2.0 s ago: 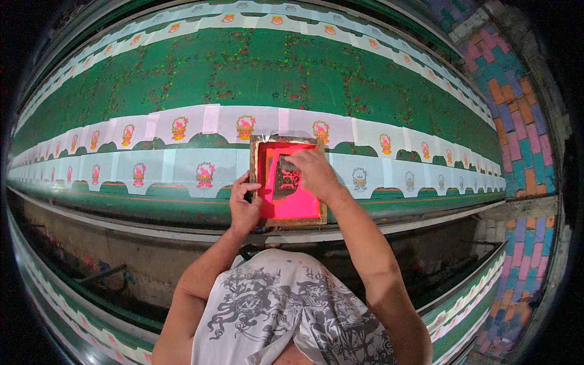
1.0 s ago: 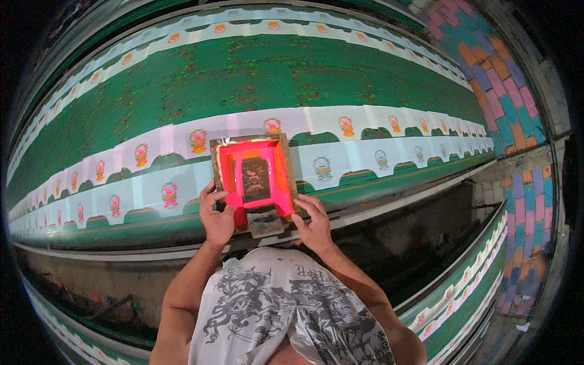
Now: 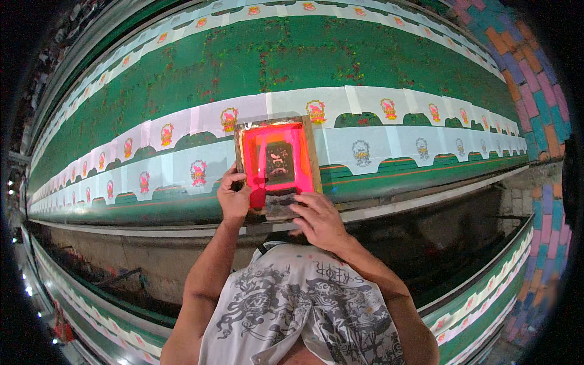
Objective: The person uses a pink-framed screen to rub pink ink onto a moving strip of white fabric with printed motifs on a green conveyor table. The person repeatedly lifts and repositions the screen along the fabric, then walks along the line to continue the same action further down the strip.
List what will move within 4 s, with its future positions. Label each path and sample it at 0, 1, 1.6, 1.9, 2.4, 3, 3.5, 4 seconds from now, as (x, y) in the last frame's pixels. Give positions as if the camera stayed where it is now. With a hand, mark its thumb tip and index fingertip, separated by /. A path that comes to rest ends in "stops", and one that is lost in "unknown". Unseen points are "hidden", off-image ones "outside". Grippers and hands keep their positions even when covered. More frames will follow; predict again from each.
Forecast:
wooden printing screen with pink ink: (278, 166) (281, 166) (282, 162) (284, 163) (283, 163) (284, 162) (351, 155) (358, 155)
small gray squeegee: (281, 206) (275, 140) (280, 194) (278, 147) (281, 189) (290, 206) (355, 192) (360, 192)
left hand: (252, 183)/(245, 175) (255, 188)/(251, 178) (252, 183)/(249, 174) (251, 180)/(247, 171) (253, 180)/(248, 169) (255, 184)/(253, 173) (317, 174)/(320, 162) (323, 174)/(322, 165)
right hand: (296, 223)/(294, 206) (284, 143)/(272, 133) (293, 202)/(276, 191) (290, 153)/(275, 142) (293, 199)/(275, 186) (322, 204)/(324, 185) (385, 196)/(388, 181) (395, 197)/(396, 183)

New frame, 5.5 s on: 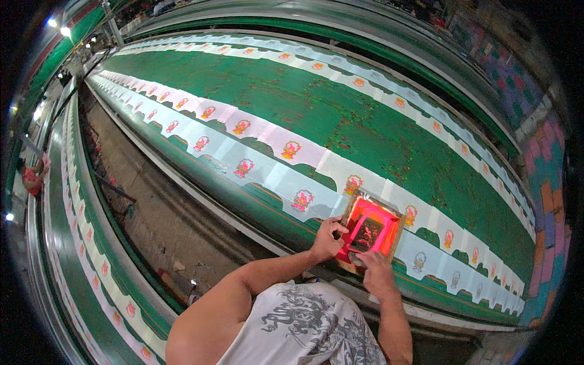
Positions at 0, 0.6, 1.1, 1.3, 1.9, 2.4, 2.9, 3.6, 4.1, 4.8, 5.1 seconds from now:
wooden printing screen with pink ink: (370, 232) (367, 235) (365, 237) (362, 235) (405, 256) (409, 259) (408, 259) (412, 262) stops
small gray squeegee: (360, 259) (368, 231) (350, 264) (351, 267) (391, 285) (394, 286) (407, 291) (423, 250) (409, 277) (419, 256) (407, 286)
left hand: (341, 240)/(346, 232) (343, 238)/(344, 234) (333, 241)/(340, 233) (332, 240)/(338, 231) (379, 259)/(386, 252) (384, 262)/(389, 256) (382, 262)/(387, 255) (385, 267)/(392, 261) (385, 269)/(392, 263) (388, 269)/(396, 260) (391, 268)/(396, 254)
right hand: (368, 268)/(360, 255) (371, 245)/(366, 228) (352, 279)/(349, 262) (352, 281)/(354, 266) (436, 295)/(439, 289) (446, 301)/(449, 294) (403, 307)/(410, 294) (430, 255)/(426, 246) (410, 289)/(410, 275) (421, 268)/(419, 254) (408, 298)/(408, 283)

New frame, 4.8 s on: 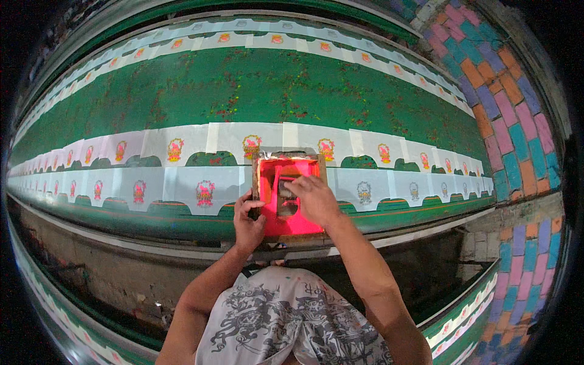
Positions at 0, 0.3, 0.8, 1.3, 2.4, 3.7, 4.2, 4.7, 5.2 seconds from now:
wooden printing screen with pink ink: (290, 197) (291, 196) (297, 195) (358, 193) (358, 195) (358, 196) (359, 196) (359, 194) (367, 193)
small gray squeegee: (289, 187) (290, 228) (298, 236) (358, 228) (366, 229) (366, 214) (360, 191) (363, 227) (367, 226)
left hand: (262, 216)/(261, 204) (265, 213)/(261, 197) (268, 212)/(269, 203) (325, 210)/(328, 201) (336, 210)/(336, 205) (332, 207)/(333, 203) (333, 207)/(335, 200) (333, 207)/(336, 194) (343, 208)/(348, 200)
right hand: (301, 198)/(287, 184) (301, 240)/(287, 224) (339, 235)/(337, 223) (391, 225)/(390, 215) (372, 240)/(369, 226) (378, 219)/(367, 212) (368, 203)/(360, 189) (366, 241)/(362, 226) (415, 224)/(414, 213)

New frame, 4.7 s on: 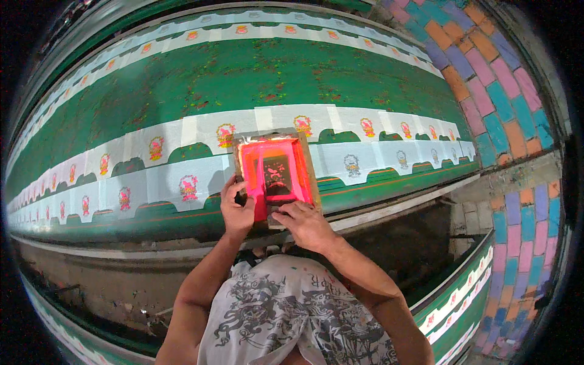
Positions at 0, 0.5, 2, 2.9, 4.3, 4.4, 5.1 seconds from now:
wooden printing screen with pink ink: (276, 178) (285, 175) (340, 167) (346, 169) stops
small gray squeegee: (280, 216) (290, 214) (341, 199) (360, 192) (350, 153) (350, 155) (357, 203)
left hand: (248, 196)/(246, 182) (258, 196)/(258, 186) (317, 188)/(316, 178) (324, 190)/(324, 184) (322, 190)/(323, 180) (323, 190)/(323, 180) (327, 189)/(328, 177)
right hand: (288, 231)/(277, 215) (351, 207)/(346, 193) (424, 188)/(426, 187) (372, 194)/(361, 188) (361, 158)/(350, 148) (361, 162)/(350, 153) (364, 214)/(358, 202)

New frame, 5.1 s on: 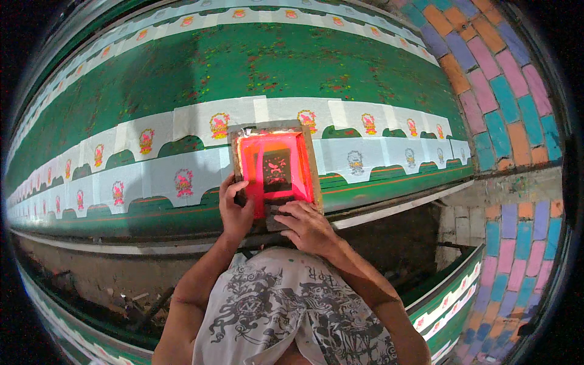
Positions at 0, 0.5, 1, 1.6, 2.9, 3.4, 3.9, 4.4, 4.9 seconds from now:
wooden printing screen with pink ink: (276, 175) (300, 171) (350, 166) (344, 165) (350, 167) (348, 167) (349, 166) (378, 162) (406, 160)
small gray squeegee: (279, 216) (305, 212) (353, 201) (359, 201) (360, 178) (353, 163) (360, 203) (381, 197) (407, 188)
left hand: (250, 195)/(247, 184) (267, 195)/(268, 186) (321, 185)/(321, 178) (320, 185)/(320, 180) (325, 181)/(325, 173) (323, 180)/(322, 172) (323, 182)/(323, 169) (348, 178)/(351, 169) (377, 174)/(381, 165)
right hand: (289, 230)/(279, 216) (336, 211)/(338, 196) (381, 202)/(381, 189) (369, 217)/(369, 204) (372, 179)/(360, 171) (363, 170)/(352, 159) (365, 210)/(359, 199) (411, 191)/(404, 183) (434, 186)/(427, 181)

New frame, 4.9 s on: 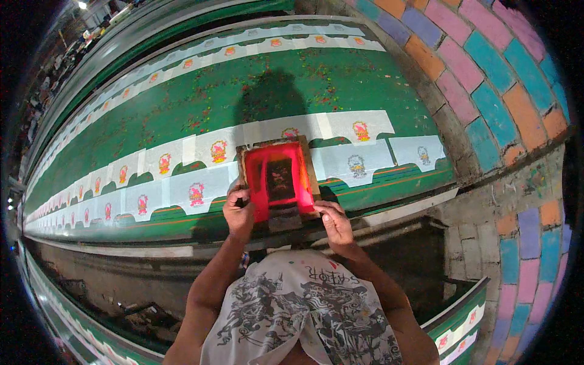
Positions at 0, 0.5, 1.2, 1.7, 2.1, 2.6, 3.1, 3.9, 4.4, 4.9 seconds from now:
wooden printing screen with pink ink: (278, 182) (276, 182) (274, 183) (281, 183) (282, 184) (283, 184) (283, 184) (310, 174) (353, 169) (345, 172)
small gray squeegee: (284, 219) (278, 219) (278, 219) (279, 166) (280, 198) (278, 161) (280, 206) (318, 213) (359, 203) (348, 206)
left hand: (251, 204)/(249, 193) (244, 205)/(241, 193) (247, 205)/(244, 195) (251, 202)/(245, 191) (253, 202)/(248, 190) (255, 202)/(250, 192) (256, 204)/(249, 189) (280, 199)/(281, 188) (323, 189)/(323, 179) (322, 190)/(321, 181)
right hand: (325, 215)/(316, 207) (330, 215)/(321, 209) (288, 228)/(277, 216) (286, 174)/(276, 167) (292, 205)/(280, 196) (294, 166)/(278, 155) (293, 214)/(277, 201) (355, 205)/(351, 195) (395, 199)/(392, 189) (402, 199)/(399, 190)

